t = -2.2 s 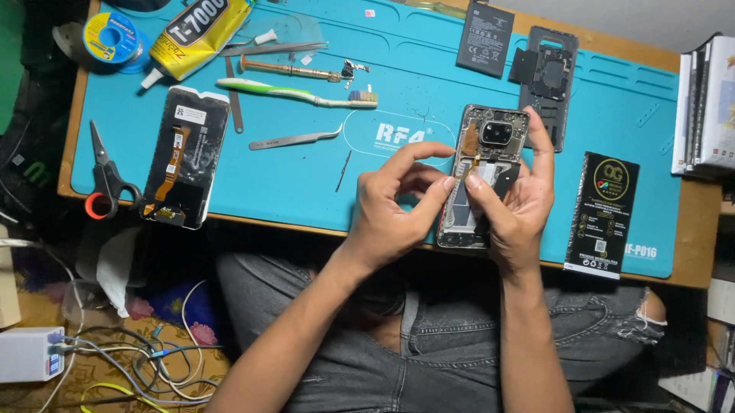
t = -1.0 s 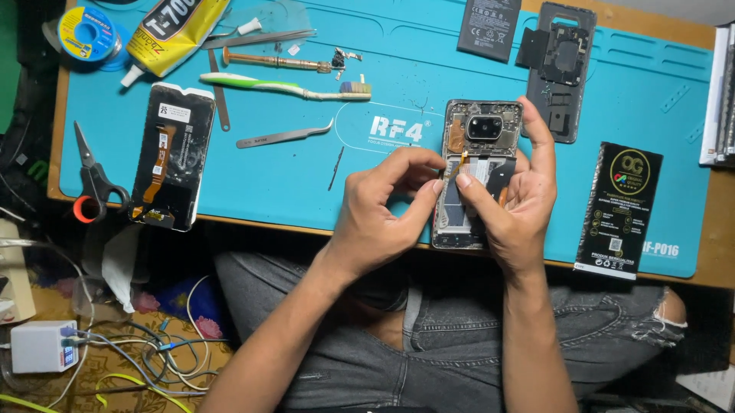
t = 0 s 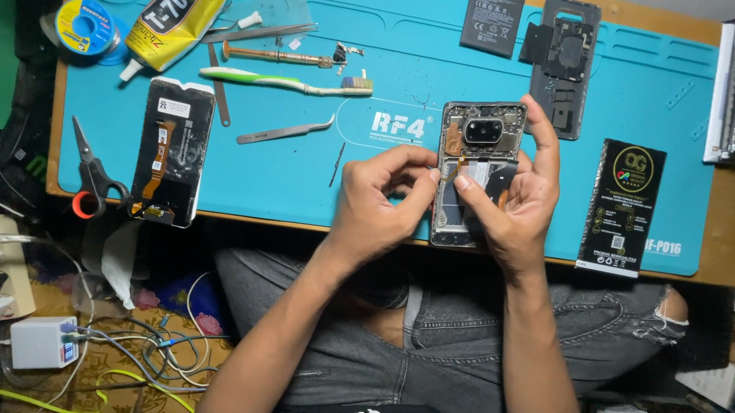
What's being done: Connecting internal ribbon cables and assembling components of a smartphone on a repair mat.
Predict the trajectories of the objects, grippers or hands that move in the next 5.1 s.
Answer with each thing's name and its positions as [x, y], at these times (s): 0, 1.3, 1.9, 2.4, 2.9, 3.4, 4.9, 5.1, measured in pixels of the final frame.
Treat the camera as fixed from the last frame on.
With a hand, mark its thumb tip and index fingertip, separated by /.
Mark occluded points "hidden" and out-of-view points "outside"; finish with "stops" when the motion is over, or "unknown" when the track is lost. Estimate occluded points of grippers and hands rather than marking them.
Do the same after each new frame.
left hand: [432, 179]/[441, 166] [429, 182]/[437, 173] [428, 179]/[438, 174] [428, 184]/[432, 183] [427, 181]/[437, 174] stops
right hand: [460, 185]/[529, 102] [456, 185]/[523, 105] [459, 186]/[510, 104] stops

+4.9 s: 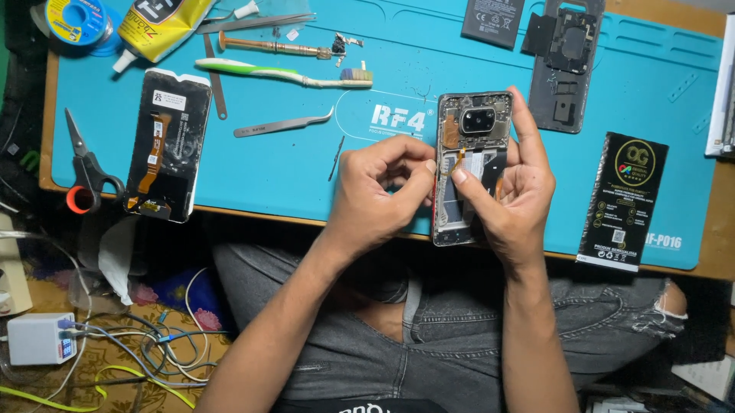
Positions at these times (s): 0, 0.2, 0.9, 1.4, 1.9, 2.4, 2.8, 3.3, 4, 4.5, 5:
opened smartphone: [472, 169] [472, 169] [476, 167] [475, 170] [478, 167] [475, 169] [476, 168] [510, 153] [503, 171] [469, 216] [448, 235]
thin black pry stick: [336, 157] [336, 157] [336, 157] [336, 157] [336, 157] [336, 157] [336, 157] [354, 162] [379, 169] [411, 188] [405, 210]
left hand: [428, 169]/[440, 165] [433, 173]/[438, 167] [436, 175]/[446, 166] [439, 178]/[445, 175] [438, 176]/[451, 167] [437, 177]/[445, 170] [438, 176]/[445, 169] [334, 133]/[343, 129] [374, 178]/[372, 180] [398, 207]/[401, 185] [385, 232]/[389, 214]
right hand: [459, 178]/[515, 94] [459, 177]/[516, 93] [467, 178]/[515, 91] [469, 183]/[509, 90] [471, 178]/[517, 88] [466, 181]/[506, 88] [468, 181]/[508, 87] [510, 160]/[566, 94] [551, 163]/[555, 131] [566, 188]/[502, 184] [532, 210]/[480, 199]

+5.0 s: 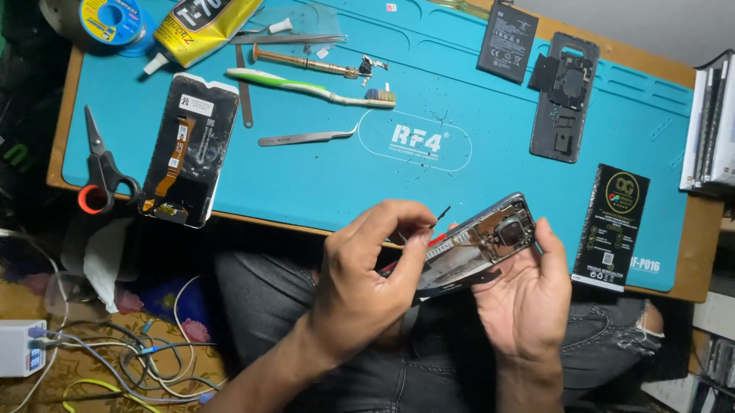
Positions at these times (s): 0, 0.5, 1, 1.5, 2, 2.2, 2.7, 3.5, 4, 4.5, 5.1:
opened smartphone: [465, 245] [449, 266] [454, 267] [459, 265] [464, 266] [464, 267] stops
left hand: [420, 240]/[429, 222] [422, 239]/[433, 228] [433, 252]/[446, 237] [435, 257]/[448, 246] [440, 261]/[458, 243] [441, 262]/[456, 245] [430, 267]/[439, 248] [431, 270]/[441, 247] [437, 276]/[442, 250] [427, 266]/[438, 251] [437, 259]/[439, 253]
right hand: [544, 226]/[499, 214] [517, 246]/[484, 206] [510, 237]/[478, 207] [484, 247]/[481, 215] [478, 247]/[482, 221] [476, 246]/[482, 222] [489, 243]/[495, 220] [491, 242]/[496, 220] [492, 243]/[499, 222] [486, 244]/[492, 224] [471, 246]/[482, 226]

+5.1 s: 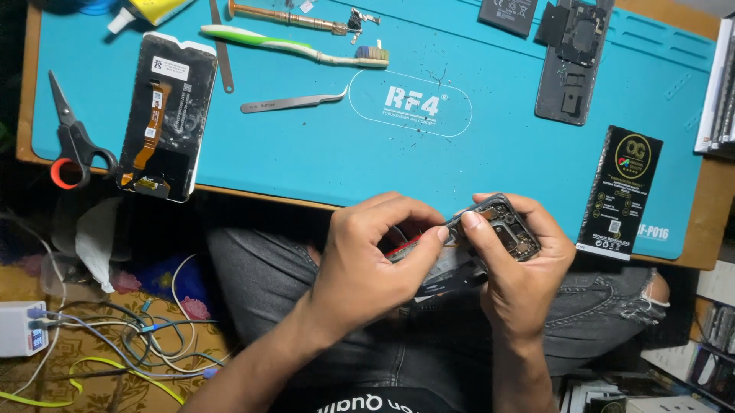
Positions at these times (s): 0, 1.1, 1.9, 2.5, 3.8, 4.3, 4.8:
opened smartphone: [462, 249] [456, 263] [457, 264] [457, 263] [458, 264] [459, 271] [462, 264]
left hand: [435, 236]/[438, 230] [434, 244]/[435, 246] [433, 244]/[434, 246] [440, 244]/[436, 241] [438, 238]/[434, 247] [442, 244]/[451, 246] [444, 238]/[454, 239]
right hand: [472, 221]/[484, 199] [470, 234]/[474, 208] [474, 233]/[473, 208] [470, 234]/[470, 211] [466, 239]/[467, 212] [478, 242]/[476, 214] [473, 234]/[478, 209]

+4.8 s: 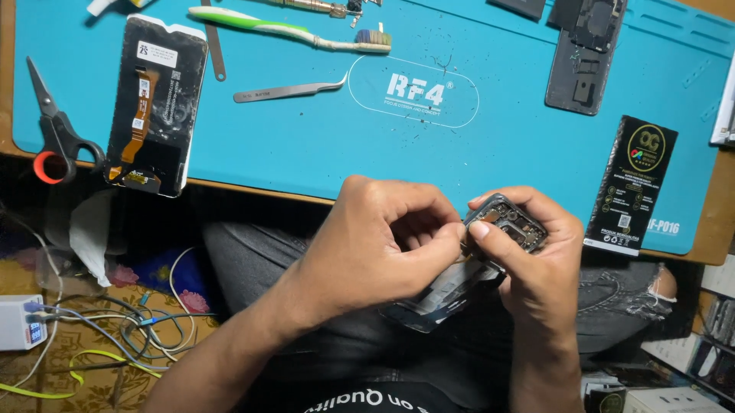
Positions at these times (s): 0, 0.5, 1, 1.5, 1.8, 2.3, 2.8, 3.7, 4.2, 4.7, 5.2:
opened smartphone: [466, 264] [481, 193] [481, 143] [482, 151] [487, 156] [493, 143] [481, 153] [483, 159] [489, 148] [491, 147] [495, 139]
left hand: [448, 238]/[458, 239] [467, 155]/[470, 160] [479, 93]/[477, 104] [486, 92]/[481, 107] [493, 93]/[494, 109] [492, 93]/[495, 99] [479, 92]/[479, 105] [475, 101]/[473, 117] [475, 106]/[480, 113] stops
right hand: [478, 230]/[484, 204] [498, 154]/[498, 131] [500, 91]/[520, 71] [492, 90]/[508, 63] [503, 91]/[517, 61] [514, 83]/[546, 43] [488, 98]/[523, 52] [479, 103]/[510, 68] [499, 88]/[536, 56] [501, 87]/[537, 54] [512, 80]/[551, 50]

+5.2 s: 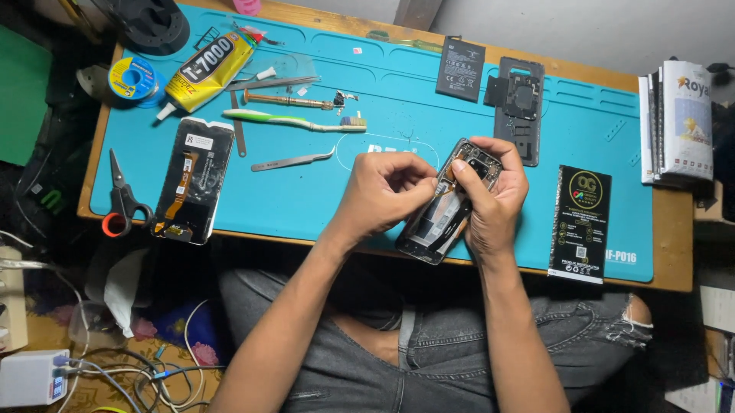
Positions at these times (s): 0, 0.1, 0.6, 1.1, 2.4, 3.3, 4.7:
curved metal tweezers: [293, 161] [293, 161] [293, 161] [293, 161] [288, 165] [386, 193] [383, 192]
left hand: [431, 183]/[433, 185] [430, 183]/[432, 186] [430, 182]/[431, 187] [436, 190]/[441, 171] [318, 160]/[318, 157] [408, 193]/[417, 182] [404, 194]/[401, 198]
right hand: [450, 163]/[472, 143] [446, 166]/[472, 142] [442, 167]/[471, 142] [464, 155]/[492, 137] [448, 163]/[475, 140] [444, 160]/[472, 140] [440, 162]/[473, 139]

